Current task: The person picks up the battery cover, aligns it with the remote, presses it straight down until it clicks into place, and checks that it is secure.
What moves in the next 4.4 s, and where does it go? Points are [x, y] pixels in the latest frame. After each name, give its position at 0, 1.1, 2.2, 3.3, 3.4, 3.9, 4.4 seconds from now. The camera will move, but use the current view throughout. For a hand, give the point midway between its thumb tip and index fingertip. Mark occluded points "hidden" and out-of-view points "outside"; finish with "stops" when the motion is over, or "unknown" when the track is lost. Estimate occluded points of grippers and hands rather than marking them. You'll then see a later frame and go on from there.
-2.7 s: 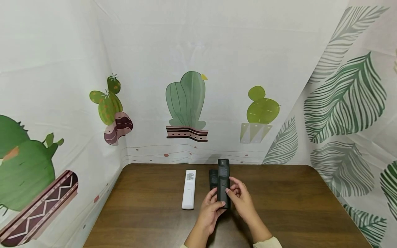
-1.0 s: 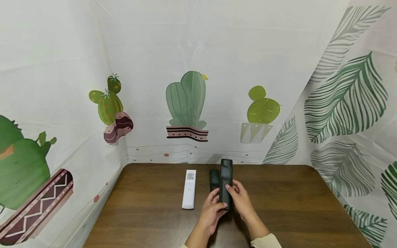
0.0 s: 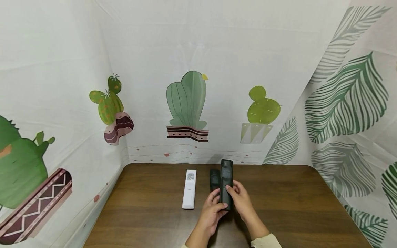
black remote control: [226, 185] [229, 184] [236, 184] [239, 187] [239, 187] [240, 189] [241, 190]
left hand: [225, 198] [227, 198] [231, 198] [238, 204] [238, 205] [240, 208] [242, 208]
right hand: [229, 184] [234, 183] [241, 184] [244, 187] stops

